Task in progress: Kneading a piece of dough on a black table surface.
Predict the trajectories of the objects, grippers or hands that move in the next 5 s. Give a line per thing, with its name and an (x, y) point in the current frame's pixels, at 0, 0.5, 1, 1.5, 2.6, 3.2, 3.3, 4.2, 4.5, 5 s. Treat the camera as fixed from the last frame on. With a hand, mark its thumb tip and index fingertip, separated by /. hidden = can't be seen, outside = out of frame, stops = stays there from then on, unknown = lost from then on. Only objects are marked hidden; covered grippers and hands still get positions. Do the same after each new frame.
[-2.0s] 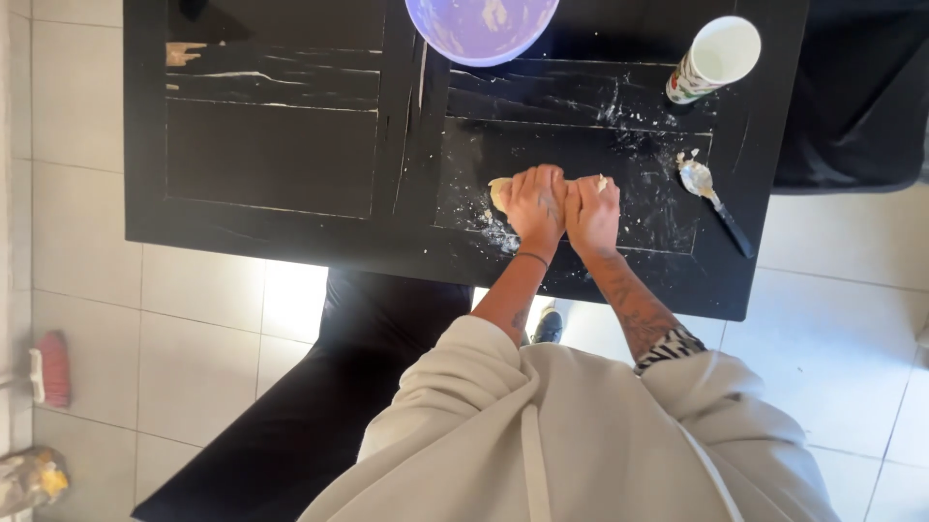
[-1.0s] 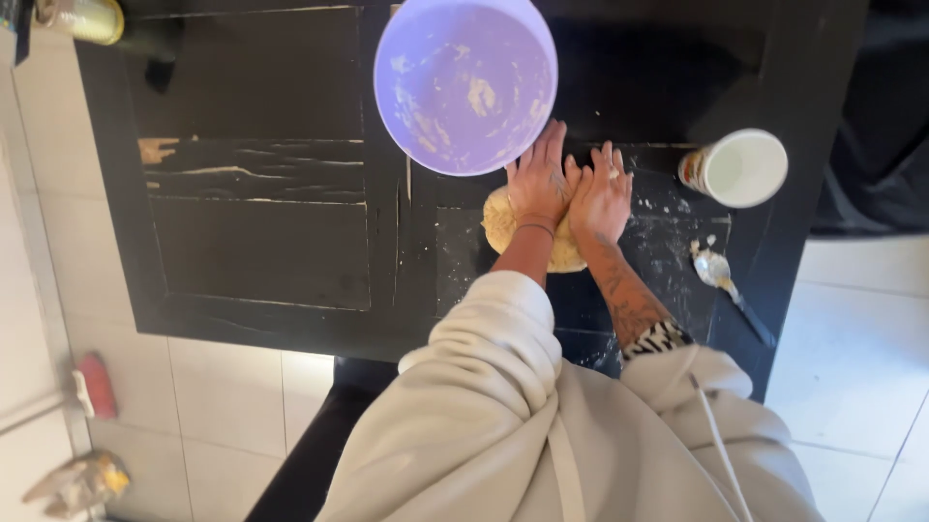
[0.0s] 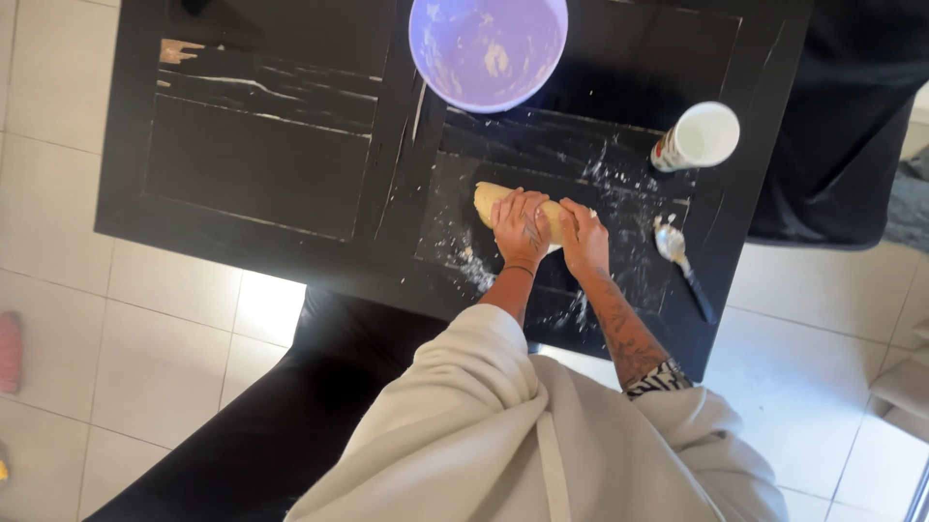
pale yellow dough: (531, 216) (528, 186) (516, 227) (521, 237) (519, 229) (517, 221) (521, 228) (511, 218) (514, 216) (517, 244)
left hand: (541, 209)/(545, 197) (564, 158)/(570, 115) (544, 134)/(570, 127) (499, 161)/(512, 178) (522, 152)/(508, 130) (533, 154)/(530, 145) (525, 161)/(529, 184) (520, 154)/(516, 129) (524, 147)/(514, 129) (523, 189)/(511, 213)
right hand: (565, 213)/(565, 202) (562, 182)/(578, 188) (545, 254)/(547, 269) (528, 178)/(538, 183) (531, 160)/(548, 135) (535, 166)/(541, 163) (535, 185)/(538, 191) (523, 168)/(534, 150) (528, 147)/(544, 124) (526, 202)/(536, 213)

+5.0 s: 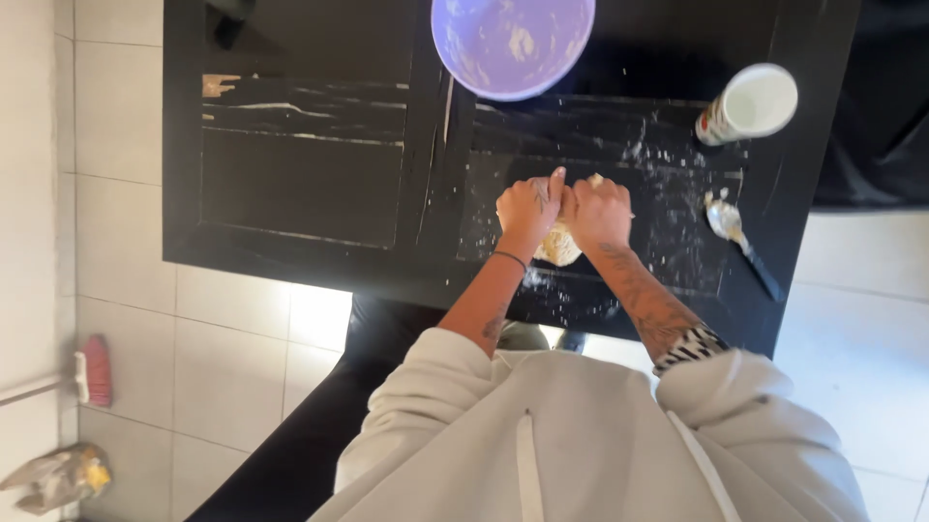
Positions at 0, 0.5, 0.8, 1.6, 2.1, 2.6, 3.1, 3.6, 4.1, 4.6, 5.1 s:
pale yellow dough: (560, 232) (548, 208) (543, 201) (543, 211) (534, 219) (538, 192) (550, 198) (528, 204) (543, 197) (548, 179) (550, 221)
left hand: (563, 175)/(551, 201) (548, 177)/(546, 161) (552, 159)/(548, 131) (570, 170)/(558, 190) (541, 204)/(541, 192) (551, 144)/(551, 118) (583, 154)/(559, 169) (539, 190)/(539, 190) (566, 166)/(555, 165) (572, 108)/(583, 119) (547, 181)/(529, 182)
right hand: (566, 188)/(577, 198) (549, 187)/(555, 171) (550, 159)/(556, 141) (570, 176)/(578, 183) (544, 207)/(550, 190) (556, 151)/(570, 130) (577, 165)/(587, 164) (546, 195)/(551, 193) (575, 178)/(584, 178) (555, 215)/(593, 195) (563, 257)/(565, 271)

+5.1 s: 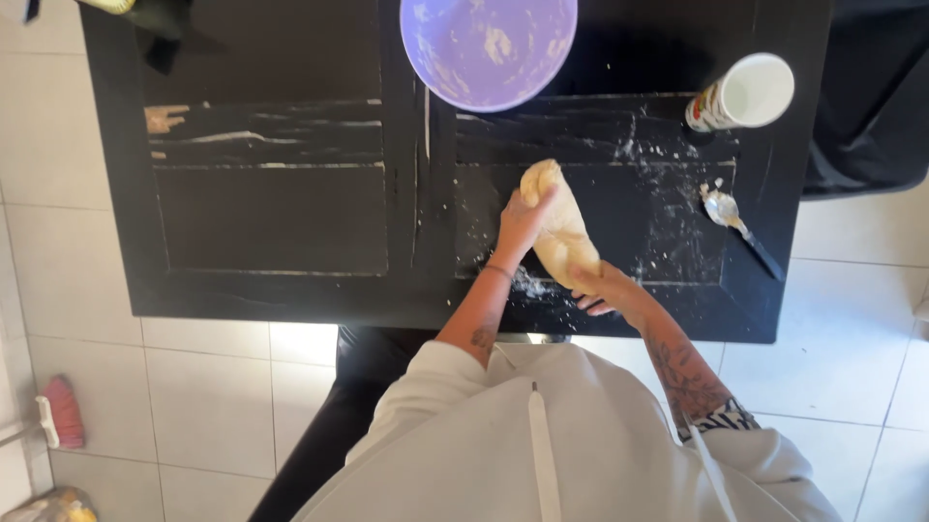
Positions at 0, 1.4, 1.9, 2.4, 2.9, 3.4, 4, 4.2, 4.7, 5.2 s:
pale yellow dough: (559, 229) (549, 243) (554, 232) (555, 241) (554, 226) (554, 229) (553, 242) (552, 240) (542, 215) (543, 205)
left hand: (551, 188)/(531, 188) (543, 200)/(560, 179) (533, 158)/(523, 132) (528, 184)/(553, 189) (542, 180)/(511, 153) (504, 157)/(499, 141) (548, 199)/(542, 201) (537, 205)/(542, 201) (529, 155)/(516, 129) (547, 143)/(533, 131)
right hand: (577, 266)/(578, 278) (513, 215)/(511, 172) (525, 183)/(526, 149) (529, 232)/(540, 212) (515, 199)/(508, 168) (525, 191)/(522, 161) (559, 180)/(560, 167) (549, 209)/(548, 193) (542, 159)/(549, 129) (550, 160)/(551, 145)

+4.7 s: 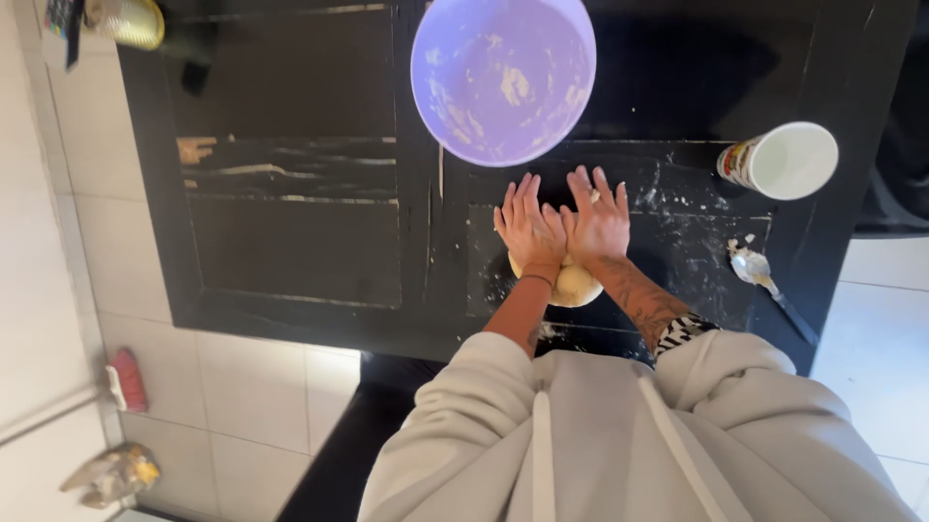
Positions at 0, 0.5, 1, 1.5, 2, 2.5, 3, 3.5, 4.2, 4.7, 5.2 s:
pale yellow dough: (560, 265) (563, 251) (564, 303) (557, 275) (562, 240) (563, 290) (561, 277) (561, 236) (578, 274) (561, 257) (572, 260)
left hand: (548, 204)/(535, 176) (568, 190)/(554, 174) (556, 291)/(554, 272) (554, 235)/(551, 207) (567, 182)/(551, 160) (566, 271)/(566, 262) (565, 249)/(566, 237) (562, 177)/(568, 161) (616, 277)/(613, 243) (617, 266)/(598, 258) (629, 257)/(632, 233)
right hand: (562, 207)/(570, 177) (571, 205)/(574, 188) (563, 299)/(561, 283) (559, 242)/(560, 220) (572, 188)/(575, 173) (575, 280)/(581, 273) (565, 254)/(571, 236) (578, 216)/(595, 207) (610, 265)/(593, 268) (639, 273)/(645, 264) (657, 226)/(663, 218)

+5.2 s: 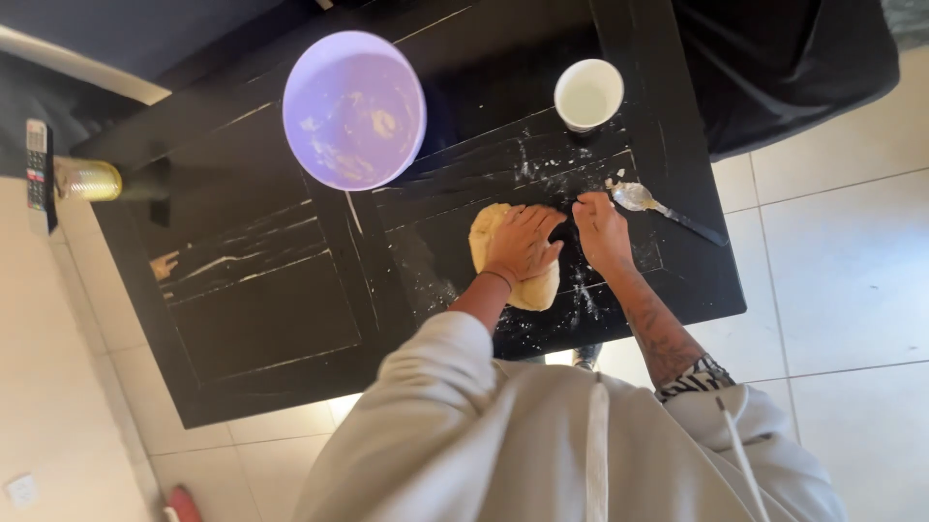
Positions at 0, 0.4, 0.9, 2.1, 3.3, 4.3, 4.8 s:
pale yellow dough: (514, 257) (551, 268) (545, 300) (535, 278) (535, 275) (553, 277) (528, 277)
left hand: (561, 240)/(559, 219) (509, 212)/(510, 199) (522, 262)/(535, 264) (529, 226)/(519, 201) (465, 253)/(461, 236) (496, 269)/(527, 256) (449, 277)/(463, 263)
right hand: (578, 207)/(584, 198) (528, 200)/(530, 200) (522, 214)/(529, 213) (512, 237)/(500, 212) (488, 271)/(478, 244) (510, 304)/(507, 287) (478, 311)/(478, 296)

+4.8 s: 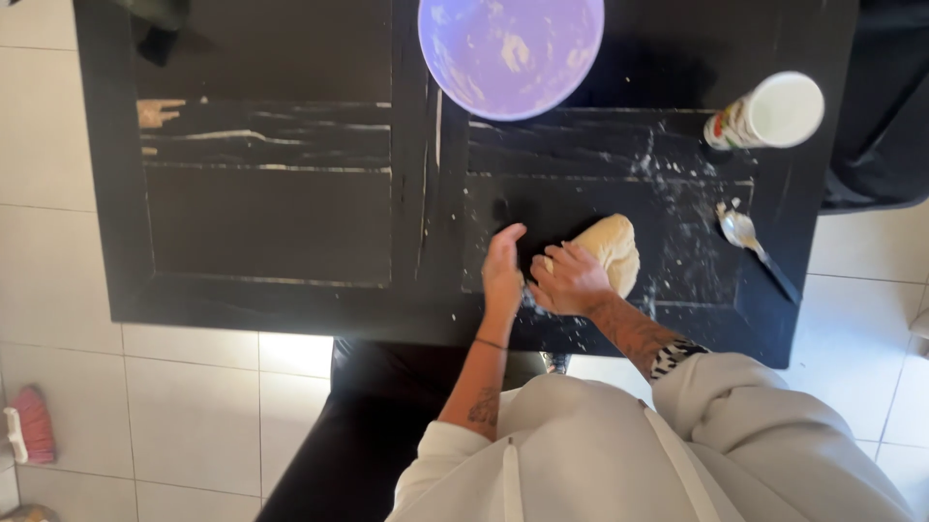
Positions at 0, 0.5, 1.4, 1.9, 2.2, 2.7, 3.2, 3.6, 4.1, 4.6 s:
pale yellow dough: (598, 261) (577, 243) (571, 234) (572, 248) (560, 242) (567, 219) (571, 262) (580, 247) (582, 233) (597, 244)
left hand: (507, 240)/(519, 228) (511, 221)/(507, 209) (545, 181)/(538, 178) (572, 175)/(547, 157) (566, 169)/(543, 142) (580, 149)/(552, 125) (558, 211)/(557, 207) (591, 232)/(583, 208) (577, 177)/(554, 151) (564, 171)/(563, 170)
right hand: (531, 283)/(536, 268) (519, 243)/(522, 223) (603, 209)/(606, 203) (600, 204)/(597, 201) (603, 200)/(600, 199) (604, 218)/(604, 213) (569, 235)/(570, 216) (540, 251)/(540, 220) (545, 223)/(539, 173) (579, 249)/(577, 220)

